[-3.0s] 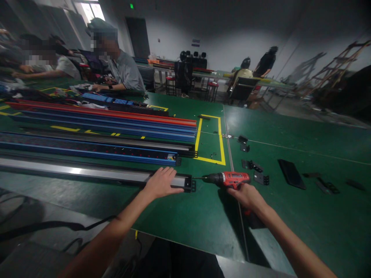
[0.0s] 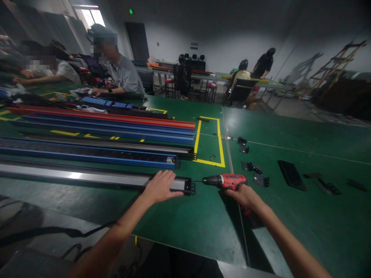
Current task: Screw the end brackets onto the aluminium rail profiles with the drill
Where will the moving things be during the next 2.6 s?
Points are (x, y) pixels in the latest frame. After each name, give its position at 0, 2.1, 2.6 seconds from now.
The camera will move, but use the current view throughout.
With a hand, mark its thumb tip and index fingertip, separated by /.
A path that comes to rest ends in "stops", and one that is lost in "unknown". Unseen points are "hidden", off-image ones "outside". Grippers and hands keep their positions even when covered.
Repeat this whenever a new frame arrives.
red cordless drill: (231, 181) (252, 198) (256, 197)
black and silver rail: (87, 177) (59, 176) (77, 175)
left hand: (183, 194)/(175, 180) (116, 191)/(124, 178) (106, 183)/(107, 170)
right hand: (227, 190)/(234, 197) (220, 197)/(219, 188) (191, 148)/(190, 145)

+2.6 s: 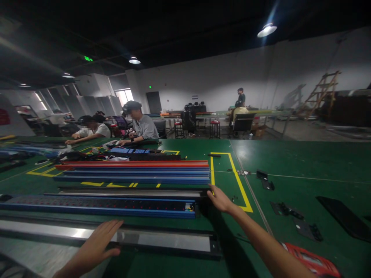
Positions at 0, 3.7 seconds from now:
black and silver rail: (96, 234) (119, 180)
black and silver rail: (130, 192) (141, 189)
left hand: (121, 244)/(124, 224) (103, 186)/(117, 172)
right hand: (208, 191)/(207, 186) (197, 194)/(200, 180)

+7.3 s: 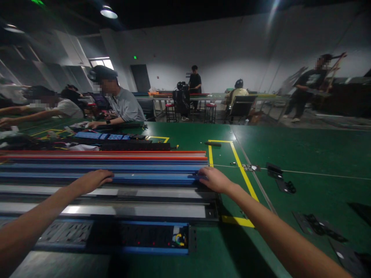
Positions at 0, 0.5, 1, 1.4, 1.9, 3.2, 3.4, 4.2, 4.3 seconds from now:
blue aluminium rail: (113, 178) (113, 178) (107, 177) (107, 177) (105, 168) (55, 185) (32, 203) (3, 266) outside
right hand: (200, 180)/(199, 176) (199, 180)/(200, 182) (195, 179)/(195, 175) (191, 181)/(193, 179) (196, 179)/(197, 178) (219, 203)/(218, 197) (224, 226)/(223, 216) outside outside

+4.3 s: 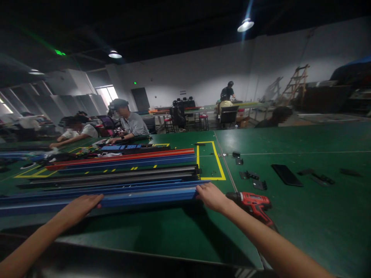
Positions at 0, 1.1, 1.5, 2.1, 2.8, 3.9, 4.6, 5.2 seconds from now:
red cordless drill: (254, 202) (254, 202) (254, 202) (254, 202) (256, 202) (270, 203) stops
blue aluminium rail: (104, 198) (121, 211) (131, 209) (141, 209) (138, 211) (145, 216) (128, 216) (124, 216)
black end bracket: (245, 175) (245, 175) (245, 175) (245, 175) (245, 175) (246, 176) (238, 170) (205, 205)
left hand: (88, 205)/(102, 199) (99, 226)/(111, 222) (131, 213)/(135, 207) (187, 209)/(186, 193) (184, 211)/(182, 196) (178, 218)/(177, 202) stops
right hand: (197, 196)/(198, 194) (193, 208)/(194, 204) (192, 207)/(193, 205) (209, 215)/(208, 200) (265, 224)/(268, 220) (253, 175)/(255, 175) (237, 172)/(235, 174) (212, 201)/(210, 201)

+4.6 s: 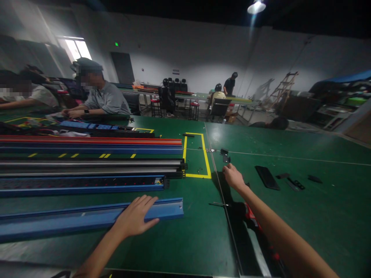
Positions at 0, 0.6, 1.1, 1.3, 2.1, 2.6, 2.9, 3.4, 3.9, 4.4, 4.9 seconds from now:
red cordless drill: (250, 213) (250, 213) (250, 213) (250, 213) (250, 213) (250, 213) (250, 213) (250, 213) (250, 213) (260, 212) (257, 213)
blue aluminium rail: (90, 219) (82, 220) (81, 220) (79, 220) (79, 220) (81, 220) (82, 219) (87, 220) (102, 218) (114, 217) (114, 217)
black end bracket: (225, 169) (187, 203) (192, 207) (191, 209) (196, 211) (185, 207) stops
left hand: (157, 219)/(158, 199) (157, 219)/(158, 199) (157, 219)/(157, 199) (157, 218)/(157, 199) (157, 218)/(157, 199) (156, 218)/(157, 199) (157, 218)/(157, 199) (156, 218)/(157, 199) (165, 207)/(168, 194) (196, 177)/(199, 176) (196, 174)/(199, 177)
right hand: (225, 172)/(222, 173) (196, 201)/(193, 201) (198, 205)/(196, 199) (196, 207)/(196, 204) (204, 212)/(200, 209) (192, 208)/(188, 208) (190, 211)/(185, 204) (178, 222)/(179, 196) (181, 230)/(185, 193) (259, 235)/(260, 223) (260, 237)/(263, 227)

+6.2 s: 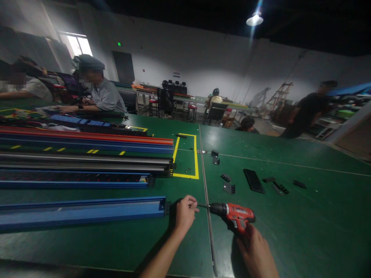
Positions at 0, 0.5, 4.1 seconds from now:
red cordless drill: (239, 214) (240, 213) (229, 245)
left hand: (195, 203)/(196, 204) (195, 204)/(197, 204) (170, 225)/(177, 223)
right hand: (241, 237)/(243, 227) (242, 237)/(244, 226) (231, 265)/(221, 257)

